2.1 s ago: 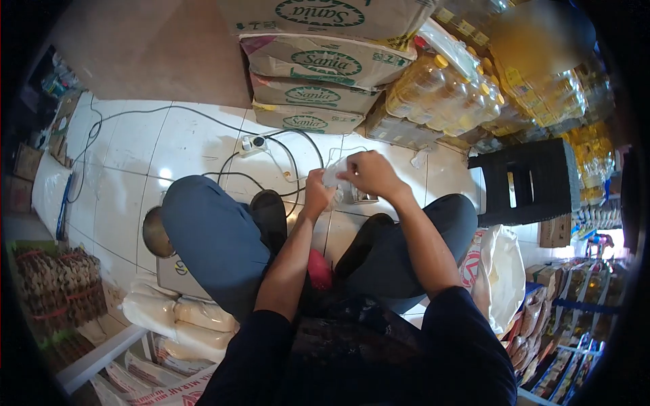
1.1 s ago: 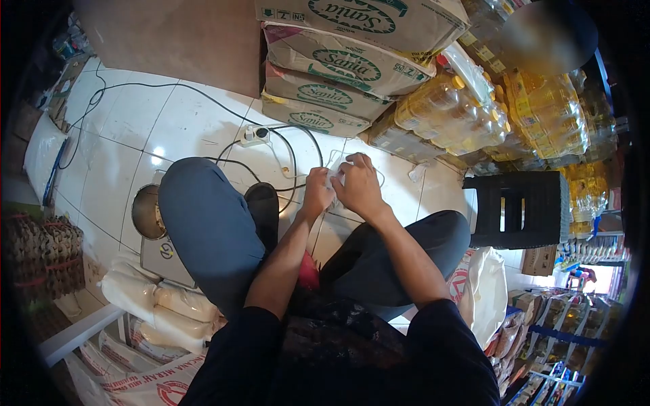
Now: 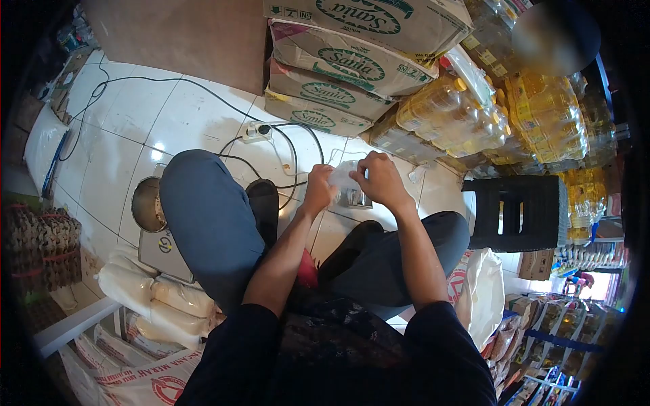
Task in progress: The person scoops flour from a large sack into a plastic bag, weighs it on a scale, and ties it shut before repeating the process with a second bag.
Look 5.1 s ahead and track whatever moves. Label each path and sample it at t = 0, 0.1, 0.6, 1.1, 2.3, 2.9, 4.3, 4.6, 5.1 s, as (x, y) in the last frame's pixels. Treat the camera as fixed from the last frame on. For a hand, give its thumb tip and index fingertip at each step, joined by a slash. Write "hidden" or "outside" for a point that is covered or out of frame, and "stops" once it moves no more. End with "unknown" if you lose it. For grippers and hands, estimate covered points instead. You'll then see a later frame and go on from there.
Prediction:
clear plastic bag of flour: (340, 181) (339, 178) (334, 185) (337, 188) (337, 192) (344, 187) (491, 160) (538, 206) (376, 181)
left hand: (335, 182)/(336, 171) (335, 180)/(336, 170) (335, 183)/(333, 177) (338, 196)/(336, 177) (337, 188)/(339, 177) (355, 187)/(352, 177) (487, 135)/(489, 143) (523, 98)/(544, 122) (395, 155)/(404, 149)
right hand: (354, 173)/(363, 172) (357, 165)/(366, 164) (340, 165)/(342, 164) (346, 194)/(347, 187) (346, 184)/(341, 170) (351, 179)/(358, 189) (472, 154)/(460, 170) (538, 201)/(475, 192) (394, 157)/(387, 162)

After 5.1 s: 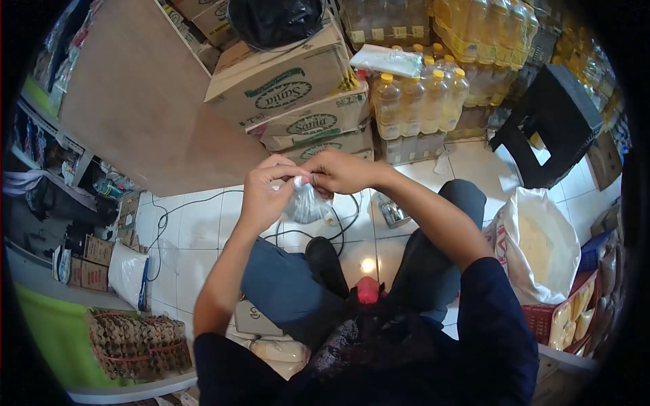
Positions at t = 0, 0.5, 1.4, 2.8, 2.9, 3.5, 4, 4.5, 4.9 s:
clear plastic bag of flour: (307, 201) (352, 223) (355, 222) (353, 224) (353, 224) (357, 222) (358, 219) (354, 214) (353, 213)
left hand: (305, 181)/(309, 174) (343, 202)/(343, 199) (354, 217)/(354, 212) (349, 213)/(352, 209) stops
right hand: (311, 181)/(314, 186) (350, 201)/(350, 202) (356, 208)/(359, 211) (350, 211)/(352, 206) (350, 211)/(352, 206) (356, 211)/(357, 209) stops

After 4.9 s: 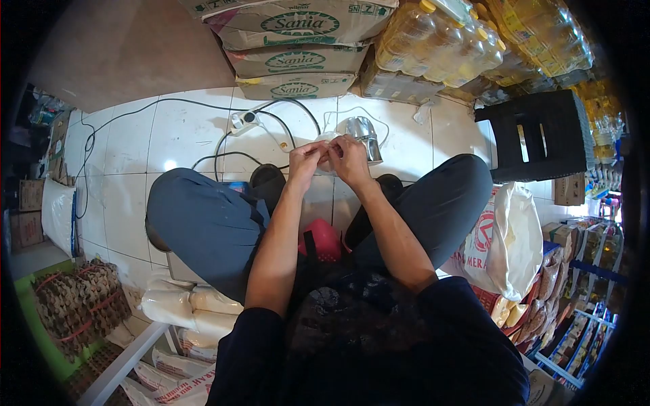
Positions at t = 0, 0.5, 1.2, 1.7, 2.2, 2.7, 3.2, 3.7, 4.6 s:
clear plastic bag of flour: (327, 148) (324, 147) (326, 146) (326, 144) (327, 146) (323, 147) (313, 156) (319, 157) (317, 159)
left hand: (323, 146)/(327, 143) (318, 148)/(328, 150) (326, 153)/(329, 146) (330, 156)/(336, 148) (333, 158)/(338, 147) (328, 160)/(335, 152) (329, 159)/(334, 164) (334, 161)/(332, 165) (334, 163)/(332, 162)
right hand: (331, 149)/(334, 147) (328, 153)/(332, 150) (331, 147)/(339, 152) (333, 147)/(336, 151) (336, 145)/(341, 151) (332, 148)/(336, 156) (325, 147)/(332, 154) (241, 136)/(222, 136) (189, 241)/(164, 194)

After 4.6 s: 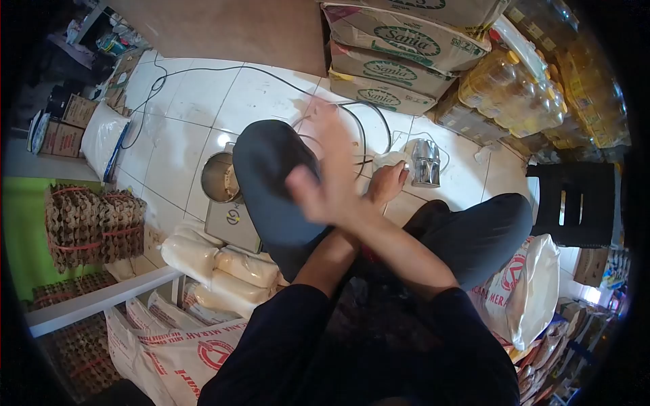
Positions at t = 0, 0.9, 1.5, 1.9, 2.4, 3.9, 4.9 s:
clear plastic bag of flour: (390, 163) (396, 163) (397, 165) (403, 165) (404, 163) (426, 122) (432, 135)
left hand: (404, 171)/(402, 170) (408, 173)/(405, 165) (414, 180)/(417, 170) (412, 166)/(409, 161) (406, 165)/(407, 158) (422, 118)/(421, 114) (430, 140)/(419, 120)
right hand: (290, 179)/(288, 127) (309, 118)/(322, 68) (278, 176)/(285, 145) (443, 128)/(444, 120) (411, 160)/(417, 167) (467, 88)/(455, 90) (452, 107)/(447, 105)

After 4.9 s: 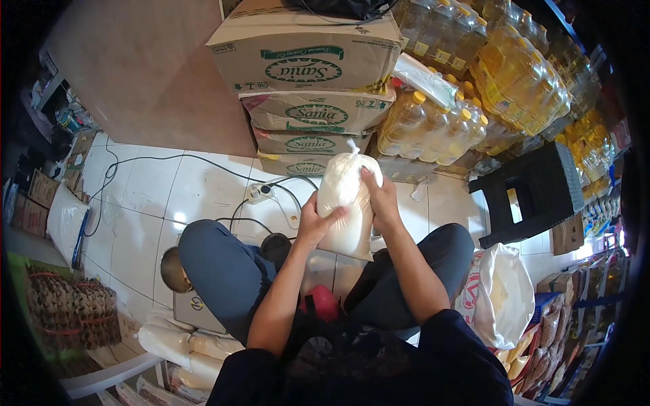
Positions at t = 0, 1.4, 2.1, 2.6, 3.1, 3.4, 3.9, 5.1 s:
clear plastic bag of flour: (347, 203) (311, 203) (293, 212) (310, 200) (307, 186) (334, 192) (343, 183) (337, 200)
left hand: (344, 210)/(334, 192) (270, 199)/(303, 180) (259, 196)/(288, 178) (253, 192)/(290, 172) (312, 184)/(294, 162) (323, 183)/(304, 147) (338, 196)/(326, 172) (346, 219)/(324, 177)
right hand: (360, 173)/(358, 170) (335, 221)/(335, 202) (338, 238)/(323, 208) (331, 231)/(331, 201) (337, 219)/(355, 165) (339, 200)/(339, 190) (347, 218)/(353, 174) (401, 202)/(381, 180)

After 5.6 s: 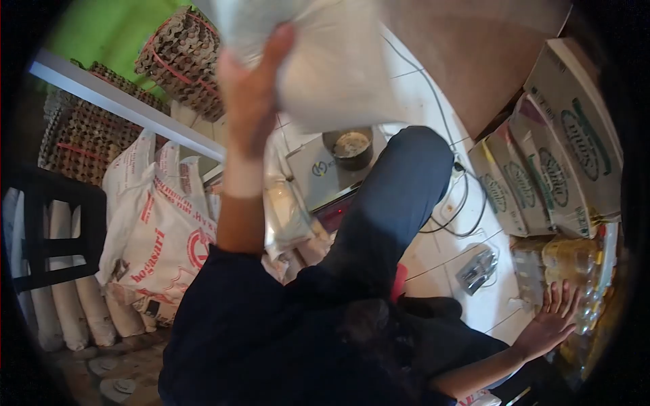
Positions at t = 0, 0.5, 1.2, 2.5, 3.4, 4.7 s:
clear plastic bag of flour: (315, 61) (247, 205) (254, 217) (299, 210) hidden hidden
left hand: (293, 32)/(282, 23) (240, 183)/(226, 179) (247, 201)/(225, 185) (536, 156)/(539, 154) (556, 266)/(566, 259) (505, 251)/(515, 224)
right hand: (578, 322)/(577, 287) (573, 307)/(573, 283) (564, 303)/(568, 284) (549, 278)/(538, 279) (511, 248)/(533, 255) unknown

